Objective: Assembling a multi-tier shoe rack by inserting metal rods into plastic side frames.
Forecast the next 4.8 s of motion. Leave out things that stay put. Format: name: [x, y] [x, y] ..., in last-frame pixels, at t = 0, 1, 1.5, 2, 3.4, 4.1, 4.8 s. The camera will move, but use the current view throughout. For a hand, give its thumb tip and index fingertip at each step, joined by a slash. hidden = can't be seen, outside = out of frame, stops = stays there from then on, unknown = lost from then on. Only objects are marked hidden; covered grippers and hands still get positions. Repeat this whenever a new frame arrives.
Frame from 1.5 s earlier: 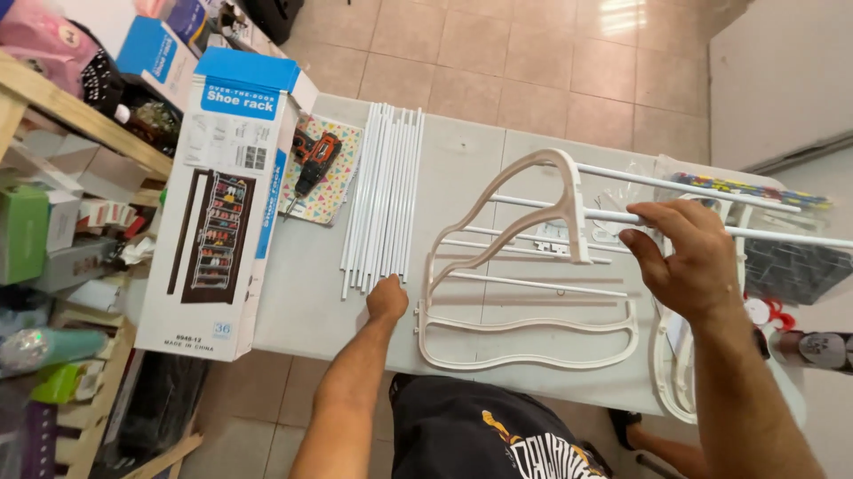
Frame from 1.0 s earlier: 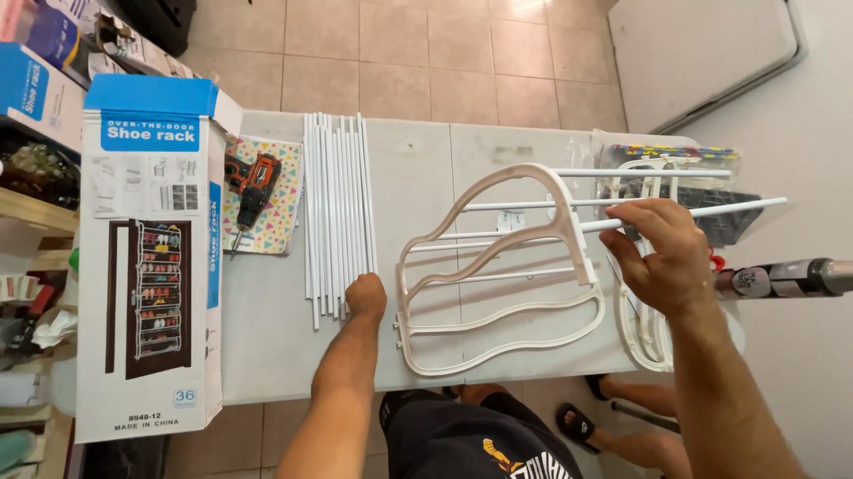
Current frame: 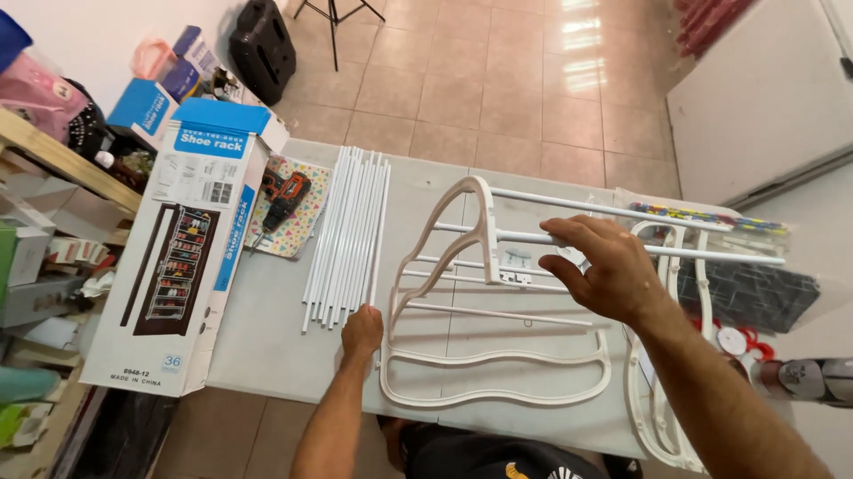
white wavy plastic side frame with rods: [446, 242] [491, 240] [512, 239] [485, 247] [451, 276] [435, 286] [442, 284]
white metal rod: [378, 239] [592, 255] hidden hidden [579, 324] [569, 310] [583, 300]
left hand: [372, 309]/[375, 324] [565, 323]/[548, 322] [553, 261]/[535, 219] [527, 245]/[508, 203] [427, 273]/[441, 207] [442, 246]/[447, 221] [442, 257]/[445, 222]

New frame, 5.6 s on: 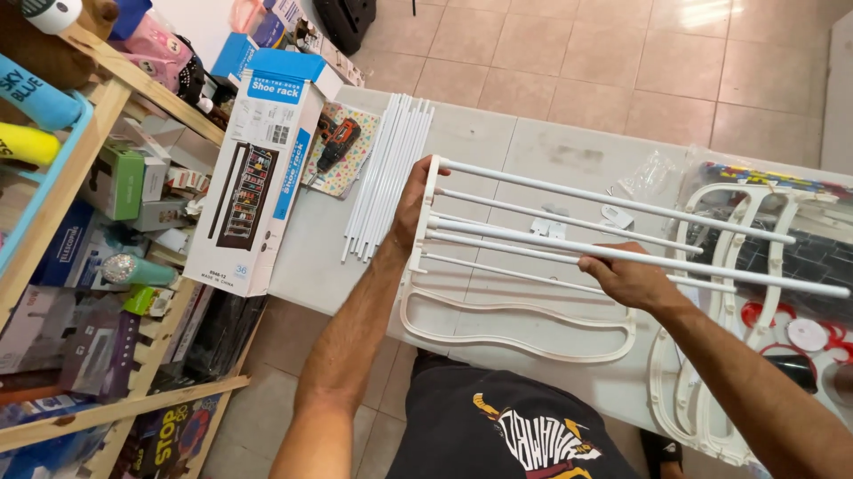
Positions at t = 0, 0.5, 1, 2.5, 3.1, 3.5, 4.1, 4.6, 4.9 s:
white wavy plastic side frame with rods: [424, 220] [418, 208] [422, 212] [458, 194] [425, 180] [406, 206] [427, 195] [453, 198] [440, 203]
white metal rod: [580, 261] [580, 251] [574, 256] [559, 226] [576, 219] [547, 224] [548, 224] [592, 241] [592, 238]
white metal rod: hidden hidden hidden [405, 171] outside [555, 17] [557, 327] [570, 292] [556, 282]
left hand: [427, 189]/[440, 159] [418, 175]/[437, 152] [417, 179]/[437, 153] [395, 235]/[395, 248] [427, 97]/[432, 119] [446, 138]/[447, 158] [429, 143]/[467, 131] [466, 164]/[463, 155] [450, 189]/[454, 190]
right hand: [581, 262]/[584, 270] [574, 246]/[584, 254] [573, 247]/[581, 264] [552, 232]/[551, 221] [551, 219]/[544, 210] [536, 165]/[570, 99] [586, 350]/[571, 368] [558, 297]/[557, 287] [552, 287]/[551, 279]

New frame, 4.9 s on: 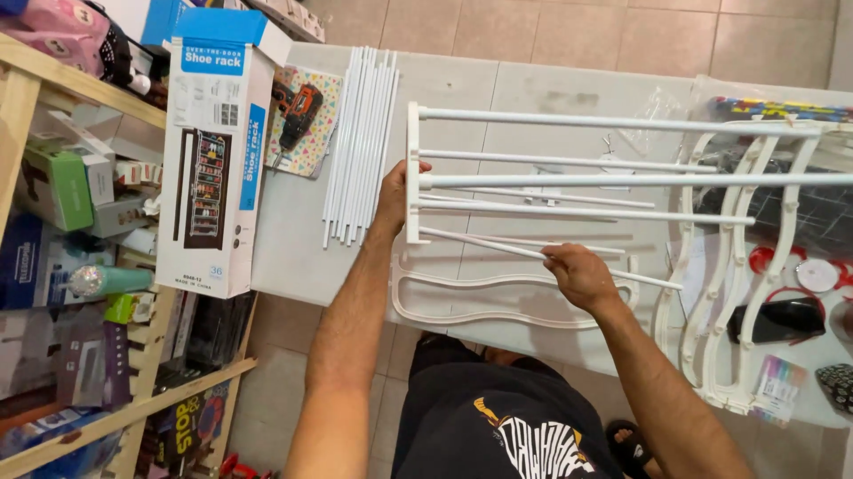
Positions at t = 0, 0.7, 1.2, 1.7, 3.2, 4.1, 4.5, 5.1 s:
white wavy plastic side frame with rods: [413, 186] [404, 190] [397, 199] [391, 212] [410, 218] [408, 220] [410, 230] [359, 215]
white metal rod: [586, 212] [586, 220] [585, 227] [581, 240] [585, 240] [584, 224] [591, 243] [561, 190]
white metal rod: [549, 257] [545, 254] [541, 249] [537, 251] [542, 246] [545, 238] [549, 246] [539, 210]
left hand: [422, 169]/[427, 168] [419, 177]/[420, 179] [409, 172]/[420, 176] [410, 200]/[418, 178] [408, 197]/[417, 186] [406, 199]/[414, 178] [412, 198]/[418, 185] [379, 184]/[391, 198]
right hand: [545, 262]/[543, 253] [542, 256]/[539, 247] [540, 255]/[536, 246] [535, 255]/[533, 247] [515, 248]/[527, 252] [508, 242]/[525, 250] [516, 246]/[526, 254] [591, 265]/[598, 262]

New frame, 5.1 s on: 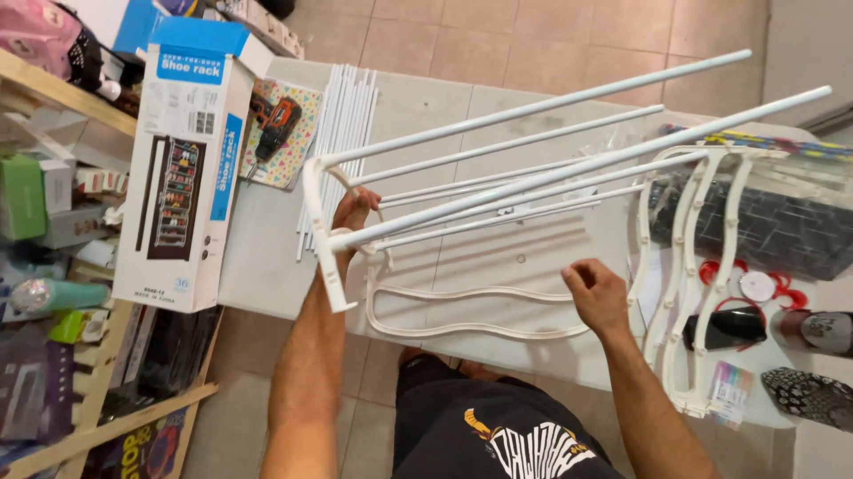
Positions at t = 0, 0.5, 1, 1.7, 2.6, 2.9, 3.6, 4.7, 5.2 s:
white wavy plastic side frame with rods: [340, 220] [332, 193] [354, 186] [444, 233] [483, 229] [483, 224] [481, 220] [474, 243] [474, 243]
white wavy plastic side frame: [486, 311] [486, 311] [486, 311] [486, 311] [486, 311] [476, 304] [476, 338] [719, 258] [812, 259]
white metal rod: [533, 198] [576, 190] [436, 90] [467, 94] [405, 195] [409, 213] [424, 232] [417, 228] [417, 228]
white metal rod: [513, 217] [566, 230] [616, 141] [573, 143] [525, 221] [524, 240] [532, 255] [510, 243] [510, 243]
left hand: [360, 189]/[371, 204] [387, 189]/[391, 202] [381, 174]/[407, 192] [310, 196]/[320, 190] [371, 222]/[375, 217] [373, 222]/[377, 219] [379, 228]/[382, 220] [297, 265]/[300, 250] outside/[541, 405]
right hand: [562, 269]/[568, 267] [594, 326]/[587, 318] [543, 279]/[533, 278] [589, 289]/[585, 282] [605, 254]/[605, 252] [551, 301]/[556, 291] [516, 360]/[513, 360] outside/[795, 470] outside/[667, 441]

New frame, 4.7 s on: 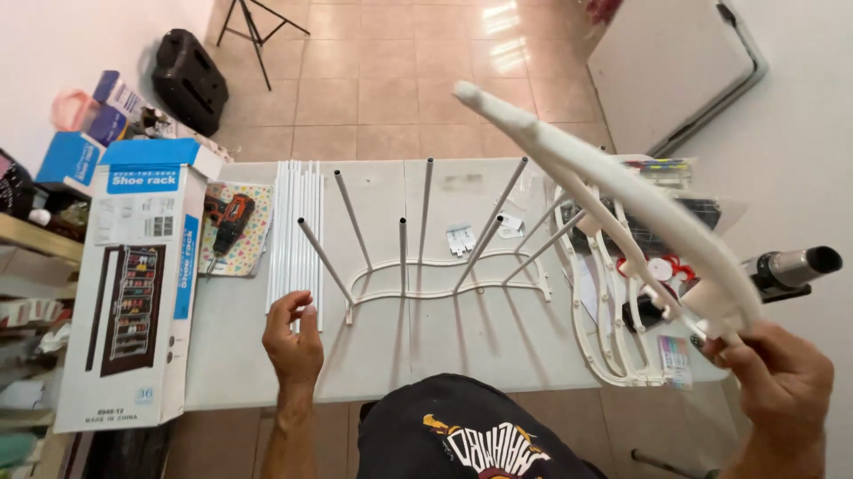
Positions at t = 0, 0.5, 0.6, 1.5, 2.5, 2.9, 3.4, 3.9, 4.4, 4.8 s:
white wavy plastic side frame: [620, 213] [629, 151] [551, 191] [478, 183] stops
left hand: [311, 307]/[311, 295] [583, 370]/[549, 317] [491, 324]/[481, 317] [315, 174]/[326, 162] [315, 183]/[325, 178] [321, 176]/[328, 189] [332, 186]/[334, 190] [329, 185]/[338, 187] [336, 187]/[338, 189] [337, 186]/[337, 189]
right hand: [723, 339]/[715, 339] [638, 295]/[622, 266] [631, 253]/[622, 221] [662, 154]/[660, 163] [646, 160]/[647, 169] [646, 163]/[643, 173] [642, 161]/[641, 168] [645, 162]/[644, 170] [650, 163]/[652, 168] [638, 164]/[638, 173]

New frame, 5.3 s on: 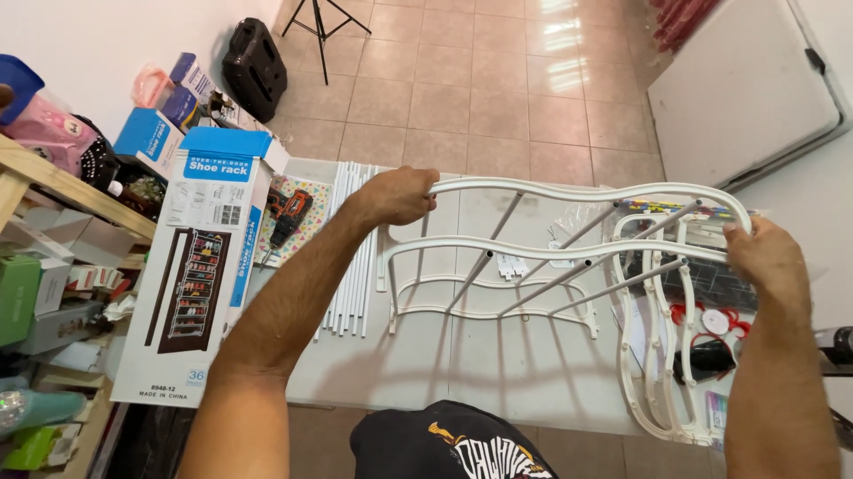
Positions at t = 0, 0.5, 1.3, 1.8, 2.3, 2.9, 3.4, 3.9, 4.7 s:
white wavy plastic side frame: [566, 220] [567, 225] [549, 221] [564, 225] [567, 220] [565, 222] [563, 221] [558, 219] [550, 222]
left hand: [432, 200]/[424, 199] [436, 202]/[431, 202] [404, 253]/[409, 247] [386, 247]/[406, 247] [386, 247]/[404, 237] [384, 243]/[405, 253] [395, 222]/[403, 246] [400, 230]/[413, 207] [429, 194]/[446, 187]
right hand: [730, 224]/[739, 234] [438, 192]/[431, 167] [426, 178]/[426, 184] [432, 177]/[433, 187] [426, 174]/[432, 186] [429, 174]/[430, 185] [426, 176]/[428, 186] [426, 176]/[427, 183] [432, 184]/[440, 186]

